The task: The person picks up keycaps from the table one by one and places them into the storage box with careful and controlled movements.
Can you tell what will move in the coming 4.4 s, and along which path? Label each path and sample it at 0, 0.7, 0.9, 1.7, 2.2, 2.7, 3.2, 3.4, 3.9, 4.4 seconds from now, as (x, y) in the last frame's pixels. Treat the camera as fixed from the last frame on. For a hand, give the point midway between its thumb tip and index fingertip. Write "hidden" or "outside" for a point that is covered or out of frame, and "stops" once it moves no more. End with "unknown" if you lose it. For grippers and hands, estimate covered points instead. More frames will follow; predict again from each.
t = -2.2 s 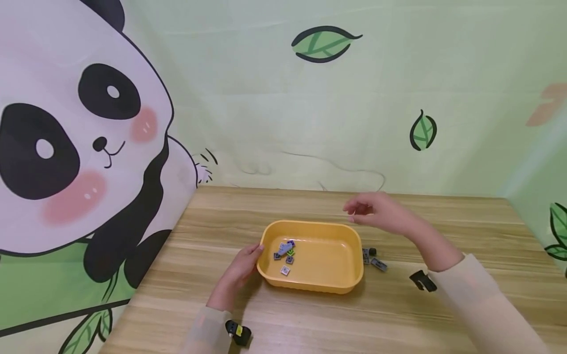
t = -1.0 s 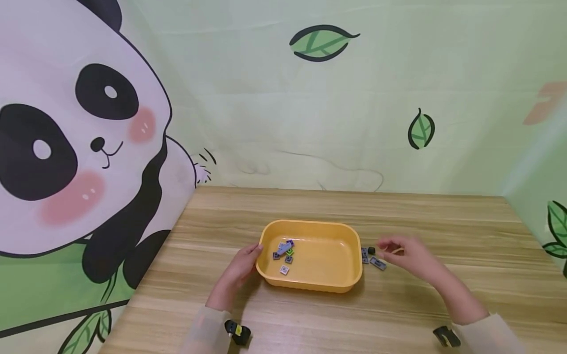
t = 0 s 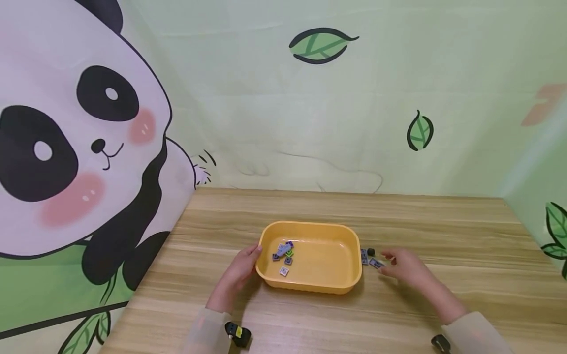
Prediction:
long gray-blue keycap: (377, 265) (377, 264) (377, 263) (377, 262) (378, 262) (384, 255) (390, 245) (393, 242) (393, 234) (392, 227)
right hand: (369, 255) (365, 260) (365, 260) (365, 261) (367, 260) (374, 251) (380, 243) (382, 240) (382, 234) (381, 227)

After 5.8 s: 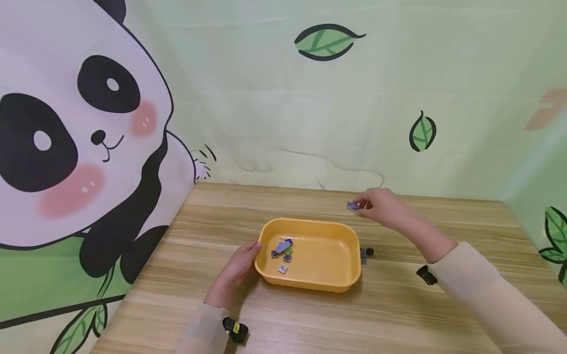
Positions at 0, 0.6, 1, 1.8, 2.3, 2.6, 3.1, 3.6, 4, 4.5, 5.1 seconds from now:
long gray-blue keycap: (354, 206) (314, 207) (288, 223) (276, 242) (273, 251) (273, 252) (273, 255) (276, 259) stops
right hand: (344, 208) (309, 208) (285, 221) (274, 238) (273, 245) (272, 246) (274, 249) (273, 243) (286, 221) (335, 214) (356, 229)

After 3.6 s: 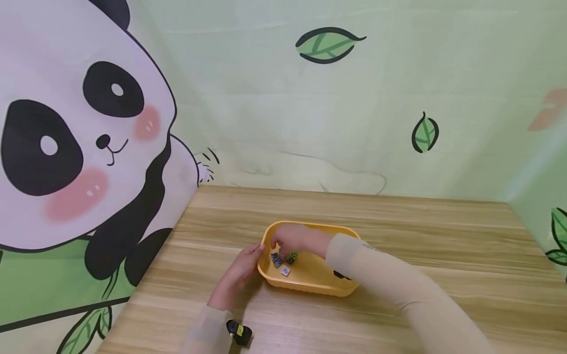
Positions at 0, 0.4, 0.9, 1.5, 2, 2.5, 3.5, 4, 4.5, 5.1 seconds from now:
small black keycap: (373, 253) (373, 253) (373, 253) (373, 253) (373, 253) (373, 253) (375, 247) (383, 231) (381, 217) (354, 209)
right hand: (276, 245) (288, 223) (337, 216) (359, 231) (364, 241) (362, 249) (364, 244) (370, 228) (369, 216) (344, 209)

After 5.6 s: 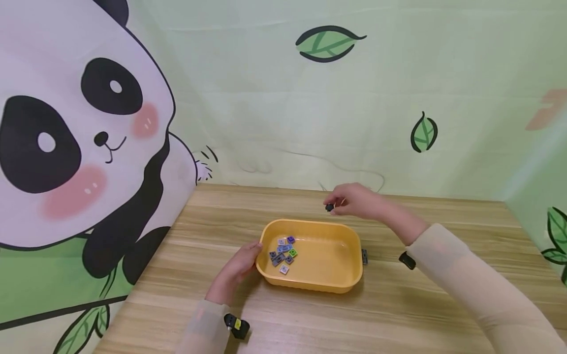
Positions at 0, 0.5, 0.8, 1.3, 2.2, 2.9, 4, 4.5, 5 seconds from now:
small black keycap: (330, 207) (305, 211) (291, 218) (280, 234) (281, 243) stops
right hand: (322, 207) (298, 211) (286, 217) (276, 232) (278, 240) (278, 240) (280, 221) (302, 212) (330, 214)

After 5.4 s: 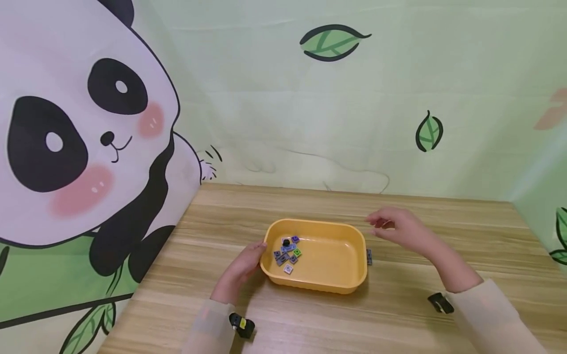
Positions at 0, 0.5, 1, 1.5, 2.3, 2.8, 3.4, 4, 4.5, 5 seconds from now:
long gray-blue keycap: (369, 257) (369, 257) (369, 257) (370, 253) (370, 250) (371, 243) (375, 232) (378, 219) (368, 205) (345, 202)
right hand: (357, 223) (364, 240) (362, 248) (360, 254) (358, 252) (360, 246) (366, 234) (368, 221) (360, 207) (338, 206)

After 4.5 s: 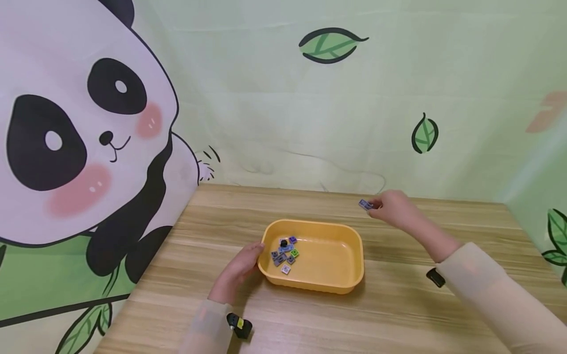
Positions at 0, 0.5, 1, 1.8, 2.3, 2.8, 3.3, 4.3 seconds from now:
long gray-blue keycap: (366, 205) (343, 202) (314, 210) (284, 229) (278, 241) (274, 247) (276, 248) (277, 251)
right hand: (357, 207) (336, 206) (310, 212) (283, 228) (278, 238) (275, 244) (276, 245) (280, 248)

